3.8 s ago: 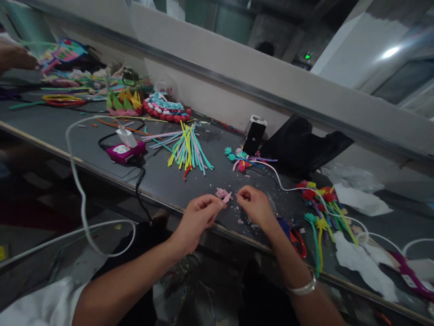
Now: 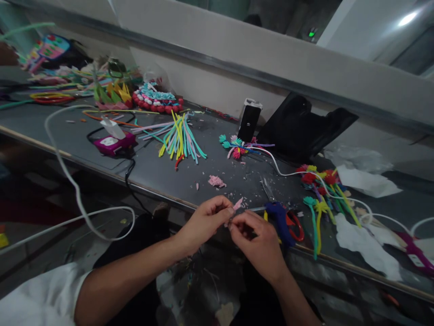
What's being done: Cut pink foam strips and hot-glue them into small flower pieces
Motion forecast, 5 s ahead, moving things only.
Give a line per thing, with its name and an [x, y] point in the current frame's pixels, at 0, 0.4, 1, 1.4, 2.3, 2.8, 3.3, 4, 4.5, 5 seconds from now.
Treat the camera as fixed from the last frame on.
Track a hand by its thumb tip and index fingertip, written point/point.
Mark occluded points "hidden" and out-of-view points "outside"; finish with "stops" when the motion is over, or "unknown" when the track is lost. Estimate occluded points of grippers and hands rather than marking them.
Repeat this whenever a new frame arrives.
pink foam flower stem: [236, 206] [235, 206] [239, 213] [239, 214] [240, 209] [240, 212] [241, 213] [240, 212] [235, 203] [230, 198]
small pink foam petal: [230, 222] [243, 215] [243, 214] [244, 214] [248, 211] hidden hidden hidden hidden hidden
left hand: [236, 208]/[231, 215] [236, 208]/[230, 216] [239, 213]/[236, 220] [238, 215]/[238, 221] [238, 212]/[236, 217] [239, 214]/[238, 217] [239, 216]/[239, 220] [239, 215]/[238, 219] [234, 205]/[234, 212] [229, 201]/[231, 210]
right hand: [234, 225]/[232, 232] [249, 217]/[247, 222] [250, 216]/[248, 220] [250, 216]/[248, 220] [254, 215]/[251, 210] [251, 216]/[248, 219] [250, 217]/[248, 222] [248, 216]/[246, 219] [273, 211]/[274, 205] [275, 218]/[288, 207]

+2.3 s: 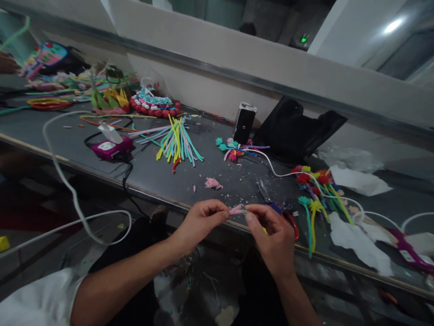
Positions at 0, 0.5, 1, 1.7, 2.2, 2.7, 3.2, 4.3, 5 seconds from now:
pink foam flower stem: [235, 210] [235, 213] [236, 214] [235, 213] [230, 204] [225, 199] [221, 196] [225, 201] [225, 200]
blue hot glue gun: [275, 209] [275, 209] [275, 209] [275, 209] [275, 209] [274, 217] [306, 220] [272, 234] [269, 233]
left hand: [233, 213]/[231, 218] [234, 214]/[233, 218] [234, 216]/[234, 220] [233, 215]/[233, 220] [229, 206]/[229, 213] [223, 202]/[226, 211] [221, 199]/[222, 207] [223, 203]/[223, 212] [224, 202]/[223, 211]
right hand: [248, 215]/[246, 210] [246, 216]/[243, 220] [244, 217]/[242, 223] [243, 216]/[241, 219] [267, 211]/[268, 205] [270, 218]/[283, 207] [298, 218]/[295, 205] [248, 232]/[257, 222] [246, 231]/[255, 225]

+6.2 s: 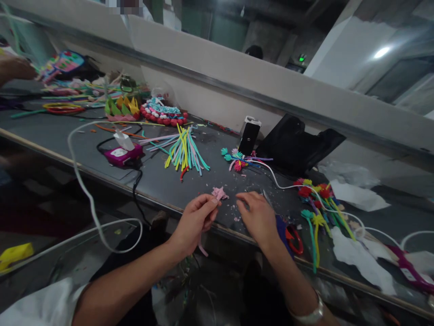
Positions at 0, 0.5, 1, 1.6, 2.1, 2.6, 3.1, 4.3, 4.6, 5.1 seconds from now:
pink foam flower stem: [219, 197] [218, 196] [227, 198] [234, 202] [233, 201] [236, 205] [239, 210] [240, 212] stops
small pink foam petal: hidden [226, 198] [236, 202] [236, 208] [236, 209] [238, 211] [242, 211] hidden hidden hidden
left hand: [220, 199]/[220, 207] [219, 199]/[218, 207] [229, 200]/[226, 207] [238, 205]/[231, 211] [236, 206]/[228, 214] [237, 211]/[232, 215] [240, 216]/[235, 219] [241, 218]/[236, 221] [242, 216]/[239, 219] [242, 217]/[240, 218]
right hand: [241, 201]/[237, 198] [233, 199]/[230, 201] [240, 206]/[238, 208] [240, 213]/[238, 214] [249, 211]/[242, 204] [244, 212]/[240, 213] [247, 212]/[246, 214] [246, 213]/[245, 216] [254, 212]/[249, 210] [250, 217]/[247, 214]

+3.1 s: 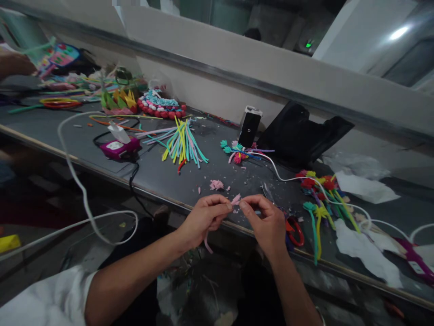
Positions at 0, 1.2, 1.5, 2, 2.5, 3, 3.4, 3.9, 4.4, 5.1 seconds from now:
pink foam flower stem: [235, 201] [236, 204] [236, 202] [237, 204] [238, 206] [239, 207] [240, 207] [239, 207] [237, 202] [226, 193]
blue hot glue gun: [288, 235] [288, 235] [288, 235] [288, 235] [288, 235] [288, 235] [288, 235] [288, 235] [288, 235] [278, 219]
left hand: [235, 207]/[230, 211] [236, 210]/[231, 212] [237, 207]/[234, 210] [237, 209]/[236, 209] [239, 212]/[239, 213] [239, 213]/[238, 214] [238, 214]/[239, 213] [239, 213]/[239, 214] [235, 205]/[234, 210] [226, 197]/[229, 203]
right hand: [243, 203]/[242, 205] [242, 204]/[241, 208] [250, 203]/[244, 202] [245, 208]/[243, 205] [247, 208]/[245, 206] [249, 207]/[246, 211] [248, 207]/[246, 211] [249, 207]/[247, 211] [258, 204]/[255, 197] [273, 221]/[290, 216]

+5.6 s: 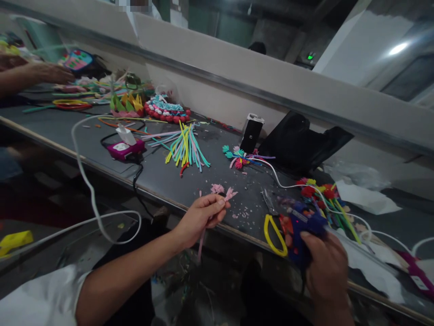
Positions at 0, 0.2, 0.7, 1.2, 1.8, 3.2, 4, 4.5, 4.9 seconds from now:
pink foam flower stem: [229, 196] [230, 197] [232, 202] [233, 202] [233, 201] [220, 191] [223, 193] [222, 201] [217, 201]
blue hot glue gun: [307, 230] [284, 238] [277, 236] [277, 235] [278, 235] [275, 228] stops
small pink foam petal: hidden hidden hidden hidden hidden hidden [239, 197] [238, 211] [235, 214]
left hand: [227, 199]/[230, 208] [229, 201]/[231, 210] [231, 204]/[232, 213] [232, 205]/[232, 214] [233, 205]/[232, 214] [220, 195]/[221, 203] [222, 197]/[224, 205] [237, 211]/[233, 217] [234, 212]/[228, 217]
right hand: [301, 228]/[294, 212] [280, 234]/[275, 211] [259, 235]/[265, 215] unknown

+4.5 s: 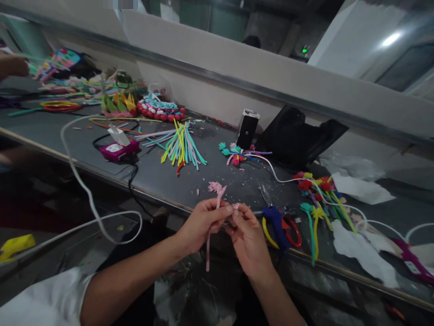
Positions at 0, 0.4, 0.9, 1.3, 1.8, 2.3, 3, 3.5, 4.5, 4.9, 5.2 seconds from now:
pink foam flower stem: [219, 198] [213, 199] [211, 199] [212, 200] [204, 189] [201, 185] [222, 196] [232, 204] [235, 209] stops
small pink foam petal: hidden hidden hidden hidden hidden [214, 184] [233, 202] [237, 208] [238, 211] hidden hidden
left hand: [234, 207]/[230, 214] [232, 209]/[225, 214] [229, 213]/[224, 215] [230, 209]/[223, 213] [207, 194]/[211, 201] [202, 191]/[206, 198] [222, 202]/[227, 210] [232, 208]/[236, 219] [231, 215]/[224, 231] stops
right hand: [235, 210]/[235, 207] [234, 214]/[232, 209] [252, 204]/[248, 203] [235, 212]/[231, 211] [241, 199]/[240, 192] [216, 183]/[215, 183] [239, 203]/[237, 204] [246, 207]/[241, 211] [245, 210]/[241, 214] stops

